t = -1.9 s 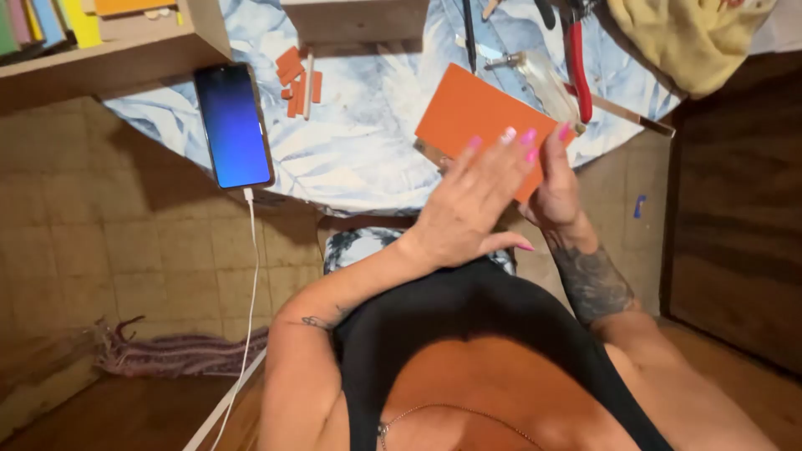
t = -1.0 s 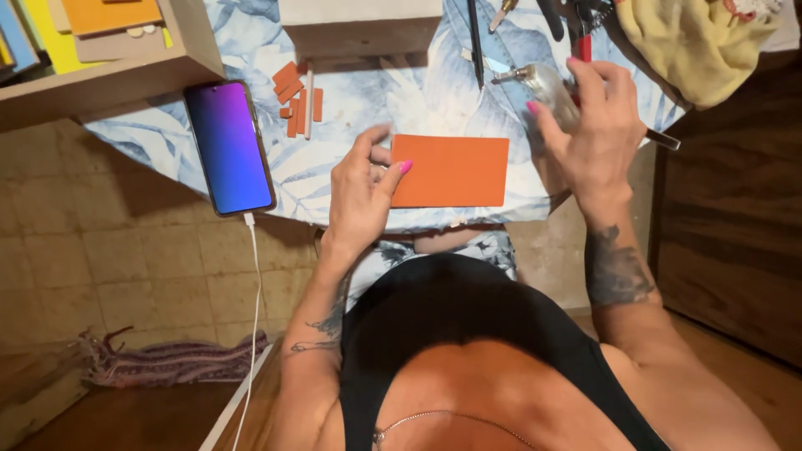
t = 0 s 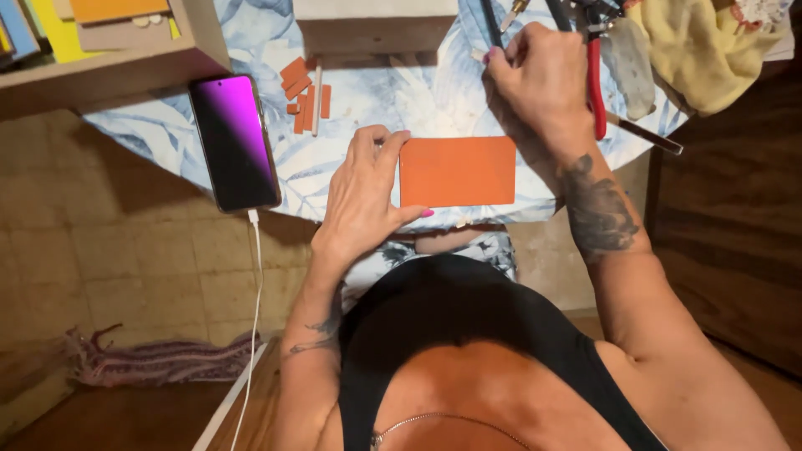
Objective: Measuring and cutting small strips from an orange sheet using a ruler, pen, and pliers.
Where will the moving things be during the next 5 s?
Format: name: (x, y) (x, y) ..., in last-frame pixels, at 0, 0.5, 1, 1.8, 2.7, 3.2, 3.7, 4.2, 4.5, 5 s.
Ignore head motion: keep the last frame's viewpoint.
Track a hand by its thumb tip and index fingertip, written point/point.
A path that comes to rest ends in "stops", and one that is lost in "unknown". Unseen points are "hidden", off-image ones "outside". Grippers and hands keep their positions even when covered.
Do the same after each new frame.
orange rectangular glass sheet: (457, 172) (458, 172) (415, 155) (446, 152) (447, 147) stops
clear plastic ruler: (479, 28) (479, 28) (521, 60) (500, 164) (497, 161) (497, 160) (501, 159) (514, 156) stops
black pen: (493, 25) (528, 113) (544, 120) (589, 194) (583, 176) (581, 179) (587, 185) (524, 112) (509, 108) (503, 117)
left hand: (430, 214)/(405, 135) (431, 215)/(405, 138) (426, 200)/(350, 164) (492, 233)/(473, 191) (488, 227)/(460, 175) (485, 228)/(461, 172) (487, 226)/(460, 175) (477, 218)/(462, 172) stops
right hand: (496, 50)/(512, 63) (529, 68)/(532, 57) (547, 94)/(559, 65) (552, 150)/(571, 155) (544, 145)/(564, 143) (546, 142)/(568, 142) (571, 135)/(583, 140) (447, 137)/(440, 131) (439, 128)/(442, 129) (432, 131)/(438, 135)

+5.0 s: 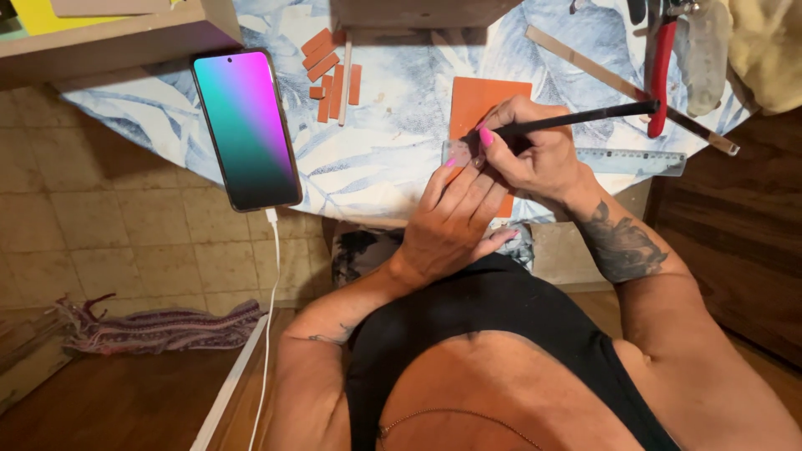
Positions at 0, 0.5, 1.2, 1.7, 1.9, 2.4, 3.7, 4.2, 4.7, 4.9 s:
orange rectangular glass sheet: (486, 144) (486, 143) (491, 142) (497, 153) (491, 151) (499, 165) (493, 165) stops
clear plastic ruler: (564, 159) (564, 158) (558, 157) (581, 132) (635, 89) (597, 104) (496, 151) stops
black pen: (564, 120) (560, 122) (621, 182) (677, 182) (705, 188) (686, 197) (606, 181) stops
left hand: (515, 228)/(506, 175) (513, 221)/(496, 184) (545, 237)/(504, 180) (527, 219)/(476, 177) (540, 219)/(497, 167) (440, 198)/(516, 157) (515, 224)/(500, 168) stops
right hand: (477, 129)/(483, 133) (475, 131)/(480, 135) (585, 182)/(604, 144) (646, 172)/(675, 147) (667, 172)/(715, 155) (648, 173)/(696, 161) (565, 167)/(602, 165) (563, 162)/(600, 160) stops

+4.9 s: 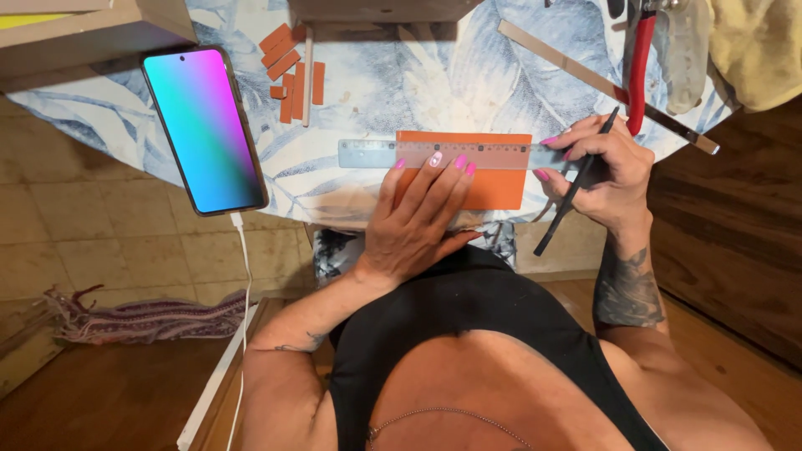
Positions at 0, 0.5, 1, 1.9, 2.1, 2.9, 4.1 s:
orange rectangular glass sheet: (462, 169) (463, 171) (463, 171) (459, 174) (454, 169) (437, 168) (442, 167)
black pen: (576, 183) (577, 183) (576, 183) (579, 160) (528, 137) (481, 156) (493, 154)
left hand: (484, 226)/(472, 172) (484, 223)/(473, 171) (484, 226)/(471, 171) (477, 234)/(469, 176) (478, 230)/(459, 191) stops
right hand: (536, 168)/(570, 164) (535, 168)/(569, 164) (535, 168)/(568, 164) (501, 135)/(494, 131) (439, 142)/(437, 135) (413, 145)/(408, 145) (423, 146)/(420, 150)

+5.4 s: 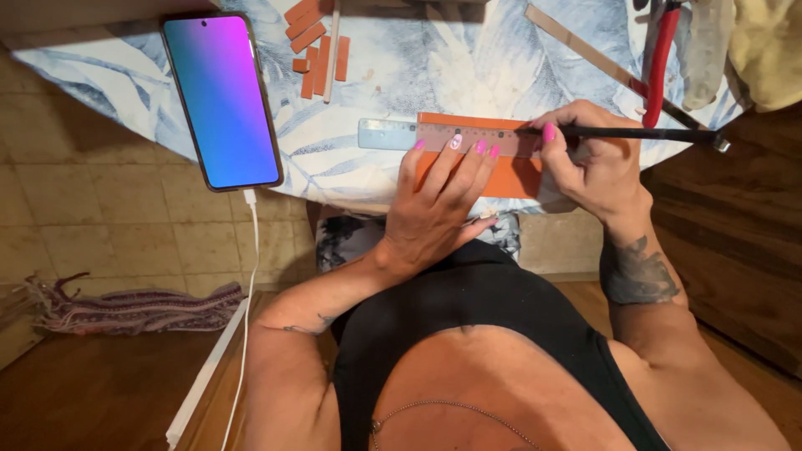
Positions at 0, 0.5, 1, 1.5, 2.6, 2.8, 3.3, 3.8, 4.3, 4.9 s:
orange rectangular glass sheet: (480, 155) (482, 156) (485, 158) (491, 169) (495, 166) (492, 151) (526, 184) (518, 161) (510, 163) (473, 146)
clear plastic ruler: (482, 139) (486, 141) (487, 143) (530, 146) (588, 42) stops
black pen: (620, 133) (655, 137) (627, 174) (692, 194) (634, 126) (622, 115) outside outside (538, 12) (538, 12)
glass cutter with translucent handle: (707, 53) (707, 53) (707, 53) (707, 53) (707, 53) (707, 53) (707, 53) (707, 53) (701, 43) (743, 36)
left hand: (498, 210)/(491, 156) (501, 214)/(494, 158) (504, 218)/(495, 157) (483, 231)/(451, 180) (482, 209)/(429, 121) (490, 207)/(426, 133) (493, 259)/(490, 215) (512, 227)/(595, 212) (499, 238)/(607, 163) (514, 226)/(580, 116)
right hand: (541, 123)/(534, 128) (582, 128)/(571, 127) (590, 151)/(583, 137) (628, 179)/(668, 153) (606, 85)/(635, 87) (592, 80)/(625, 72) (595, 21)/(608, 67) outside (713, 25)/(752, 30) (748, 44)/(791, 23)

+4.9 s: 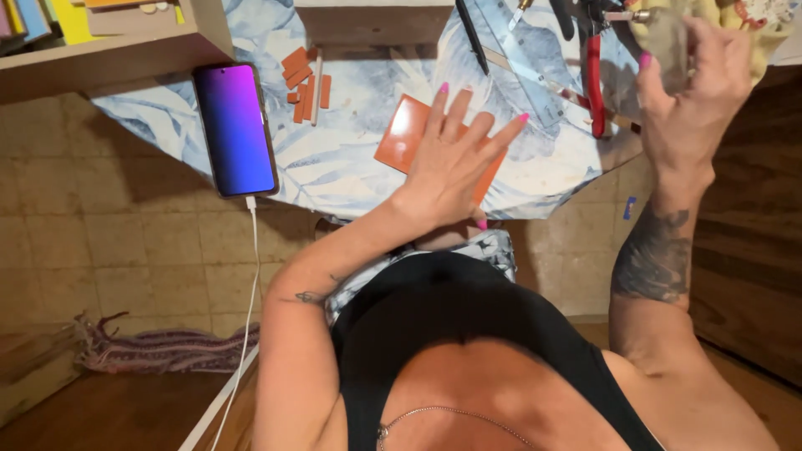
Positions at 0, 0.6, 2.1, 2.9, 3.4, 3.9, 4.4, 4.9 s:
orange rectangular glass sheet: (439, 150) (412, 122) (422, 108) stops
glass cutter with translucent handle: (668, 48) (556, 136) (538, 158) (534, 160) (533, 160) (530, 163) stops
left hand: (488, 225)/(524, 116) (416, 175)/(349, 118) (408, 164)/(358, 117) (403, 173)/(361, 126) (401, 173)/(362, 129) stops
right hand: (658, 47)/(687, 27) (537, 152)/(541, 113) (532, 164)/(533, 144) (530, 166)/(536, 146) (530, 166)/(535, 146) (529, 168)/(542, 160) (528, 169)/(543, 158) (525, 168)/(535, 159)

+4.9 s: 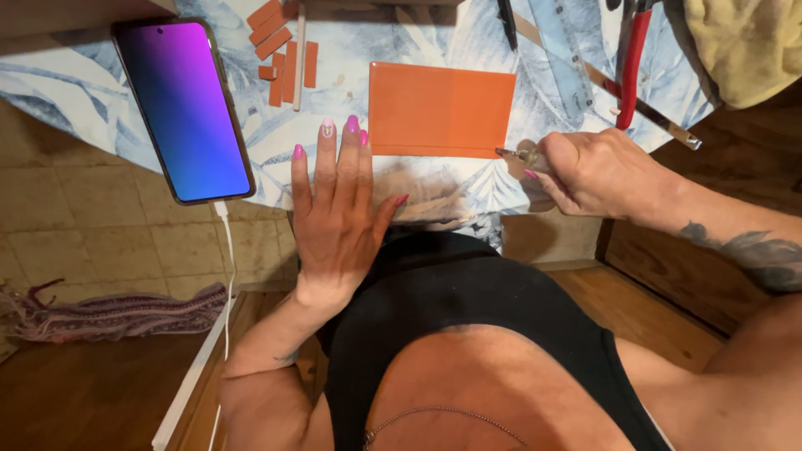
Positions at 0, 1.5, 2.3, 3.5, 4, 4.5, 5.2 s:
orange rectangular glass sheet: (441, 110) (436, 113) (433, 113) (428, 113) (429, 113) (425, 115) (423, 116)
glass cutter with translucent handle: (535, 157) (523, 156) (512, 158) (493, 156) (488, 155) (475, 155) (460, 156)
right hand: (543, 169)/(558, 162) (531, 171)/(546, 157) (516, 169)/(529, 153) (499, 168)/(509, 154) (492, 167)/(506, 153) (478, 164)/(489, 152) (462, 168)/(474, 153)

